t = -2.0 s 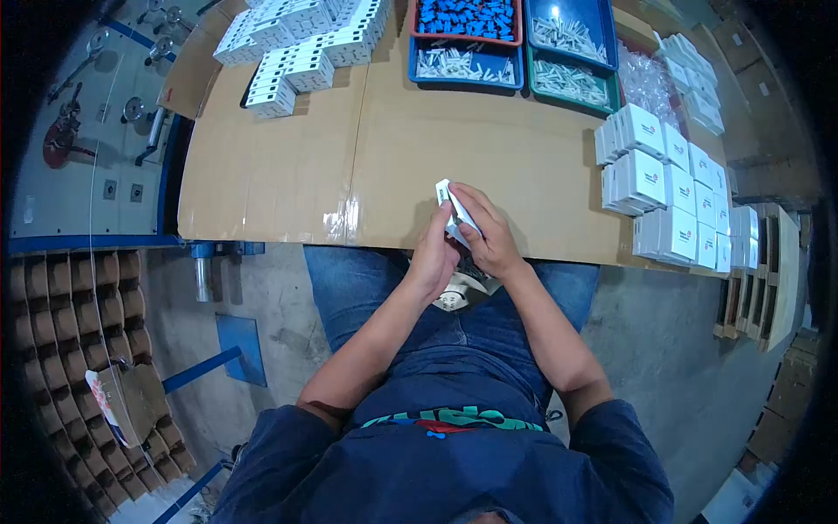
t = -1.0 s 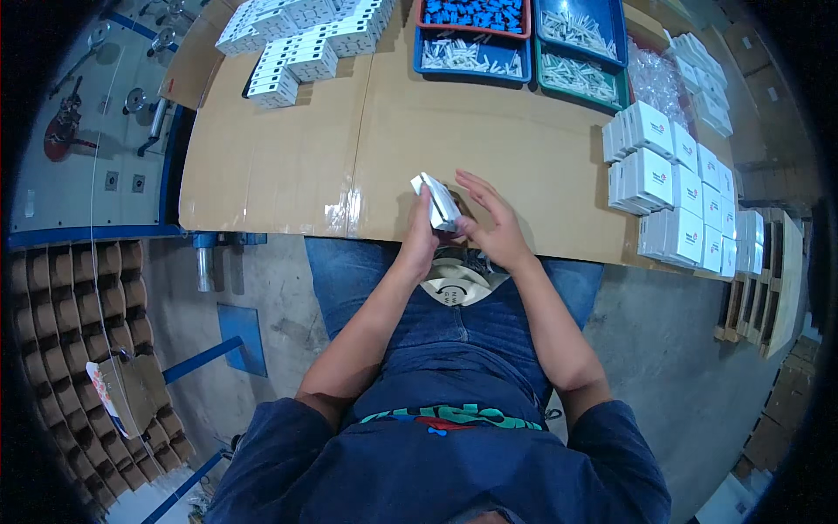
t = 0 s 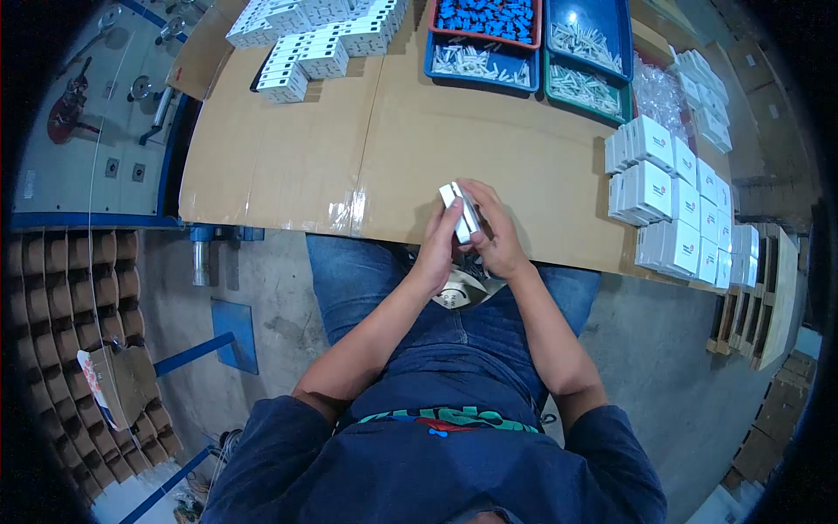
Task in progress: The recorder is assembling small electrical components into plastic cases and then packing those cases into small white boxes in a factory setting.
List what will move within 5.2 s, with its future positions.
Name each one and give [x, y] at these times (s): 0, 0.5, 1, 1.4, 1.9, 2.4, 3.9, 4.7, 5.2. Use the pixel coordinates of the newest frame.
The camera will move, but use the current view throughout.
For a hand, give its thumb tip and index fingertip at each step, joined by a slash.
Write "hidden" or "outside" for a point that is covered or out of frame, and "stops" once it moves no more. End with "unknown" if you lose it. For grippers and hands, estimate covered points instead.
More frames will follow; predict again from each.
white plastic case base: [458, 216] [459, 209] [464, 200] [463, 205] [445, 214] [458, 222] [467, 204] [445, 221] [457, 219]
left hand: [454, 199]/[463, 193] [449, 193]/[470, 195] [458, 203]/[478, 203] [458, 202]/[479, 199] [436, 187]/[468, 200] [448, 193]/[480, 204] [465, 206]/[481, 207] [433, 188]/[468, 202] [443, 191]/[482, 202]
right hand: [467, 236]/[464, 185] [455, 243]/[463, 187] [463, 227]/[466, 192] [469, 221]/[465, 189] [452, 249]/[459, 187] [454, 256]/[469, 189] [471, 231]/[472, 188] [447, 257]/[456, 189] [451, 259]/[464, 188]

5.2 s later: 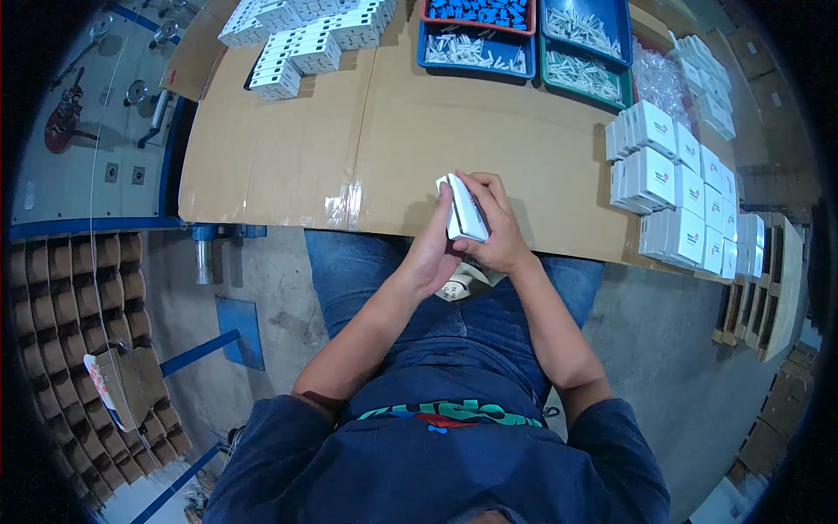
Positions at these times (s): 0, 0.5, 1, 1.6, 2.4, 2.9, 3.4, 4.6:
left hand: [438, 182]/[479, 192] [448, 191]/[478, 195] [448, 192]/[476, 194] [442, 197]/[446, 183] [454, 196]/[475, 193] [452, 195]/[471, 192] [424, 177]/[466, 194] [432, 191]/[470, 193]
right hand: [447, 251]/[460, 179] [466, 238]/[462, 179] [473, 230]/[460, 181] [454, 237]/[453, 181] [461, 225]/[459, 182] [467, 218]/[459, 181] [443, 249]/[455, 175] [454, 235]/[456, 190]

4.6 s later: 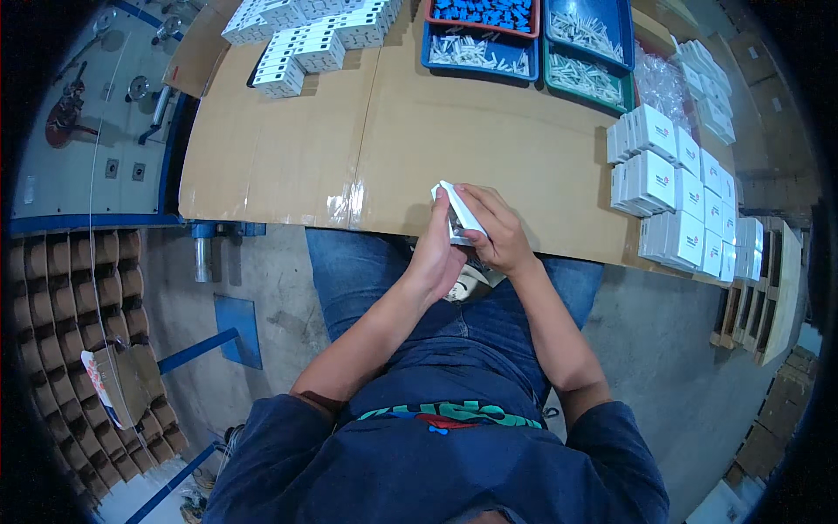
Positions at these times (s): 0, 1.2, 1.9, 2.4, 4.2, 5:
white plastic case base: [452, 217] [448, 204] [453, 211] [469, 203] [446, 207] [444, 209]
white square case lid: [460, 210] [459, 208] [465, 207] [469, 203] [451, 193] [455, 207]
left hand: [435, 190]/[473, 193] [431, 191]/[464, 194] [441, 192]/[472, 191] [447, 200]/[459, 185] [417, 179]/[459, 177] [426, 188]/[449, 178]
right hand: [456, 235]/[459, 190] [449, 235]/[451, 182] [454, 222]/[452, 188] [490, 192]/[482, 179] [470, 201]/[470, 177] [450, 245]/[456, 180]

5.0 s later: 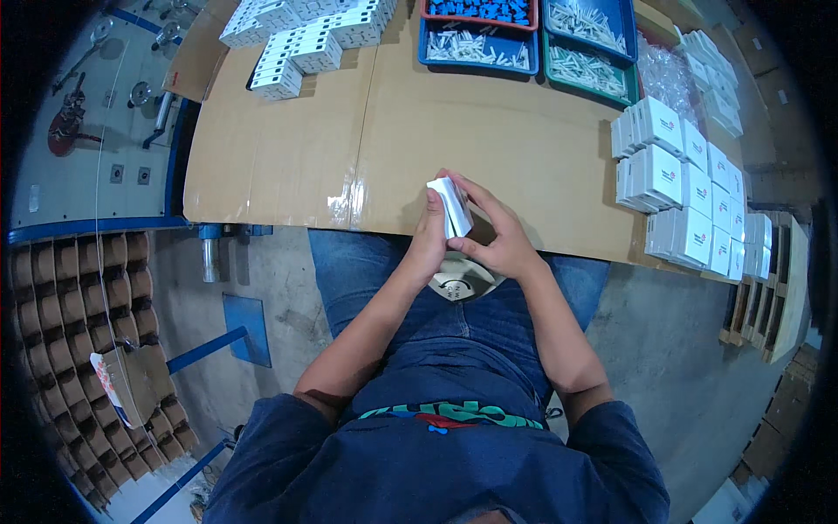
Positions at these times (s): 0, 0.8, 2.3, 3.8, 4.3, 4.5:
white plastic case base: [444, 208] [446, 202] [443, 194] [455, 201] [461, 204] [460, 206]
white square case lid: [454, 206] [458, 202] [452, 193] [464, 203] [469, 205] [472, 206]
left hand: [425, 188]/[449, 176] [450, 199]/[438, 173] [452, 207]/[453, 171] [440, 187]/[462, 187] [449, 191]/[474, 193] [450, 193]/[473, 192]
right hand: [449, 245]/[455, 179] [459, 226]/[454, 177] [444, 241]/[462, 170] [448, 238]/[456, 178] [455, 228]/[454, 183] [462, 223]/[456, 183]

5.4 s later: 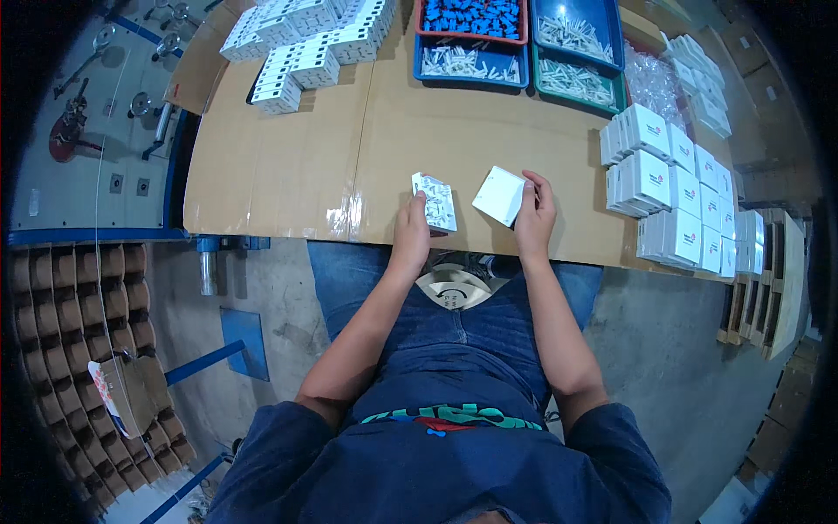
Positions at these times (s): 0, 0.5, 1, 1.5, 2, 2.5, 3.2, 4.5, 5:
white plastic case base: [436, 203] [432, 178] stops
small clear plastic parts bag: hidden hidden hidden hidden hidden hidden hidden [657, 89] [459, 228]
left hand: [418, 190]/[433, 180] [445, 205]/[404, 165] [455, 211]/[408, 165] [415, 190]/[390, 160] [392, 171]/[380, 152] [393, 168]/[382, 152] [388, 171]/[378, 152] [391, 163]/[375, 147] [463, 220]/[459, 214]
right hand: [530, 182]/[523, 174] [513, 195]/[526, 183] [490, 206]/[507, 185] [500, 195]/[510, 182] [516, 189]/[522, 177] [567, 89]/[575, 81] [652, 105]/[644, 104] [654, 85]/[657, 73] [461, 232]/[459, 228]

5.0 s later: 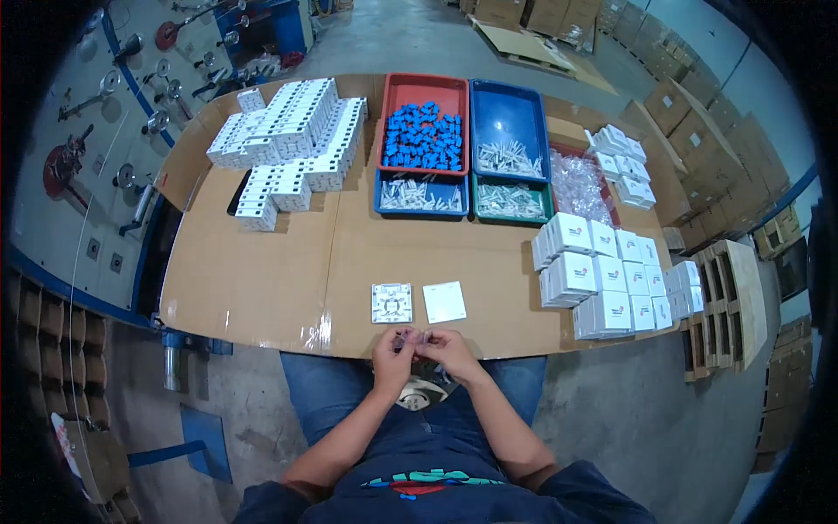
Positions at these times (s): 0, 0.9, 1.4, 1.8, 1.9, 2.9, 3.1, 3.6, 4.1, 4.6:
left hand: [417, 334]/[413, 329] [401, 322]/[398, 318] [396, 318]/[390, 316] [425, 336]/[416, 335] [424, 336]/[417, 335] [418, 332]/[413, 331] [415, 330]/[408, 325] [408, 324]/[407, 321] stops
right hand: [416, 344]/[414, 341] [422, 332]/[416, 333] [421, 331]/[417, 332] [426, 325]/[420, 326] [426, 325]/[420, 327] [428, 326]/[426, 324] [430, 324]/[427, 324] [429, 326]/[429, 320] [428, 327]/[424, 323] [424, 329]/[422, 325]

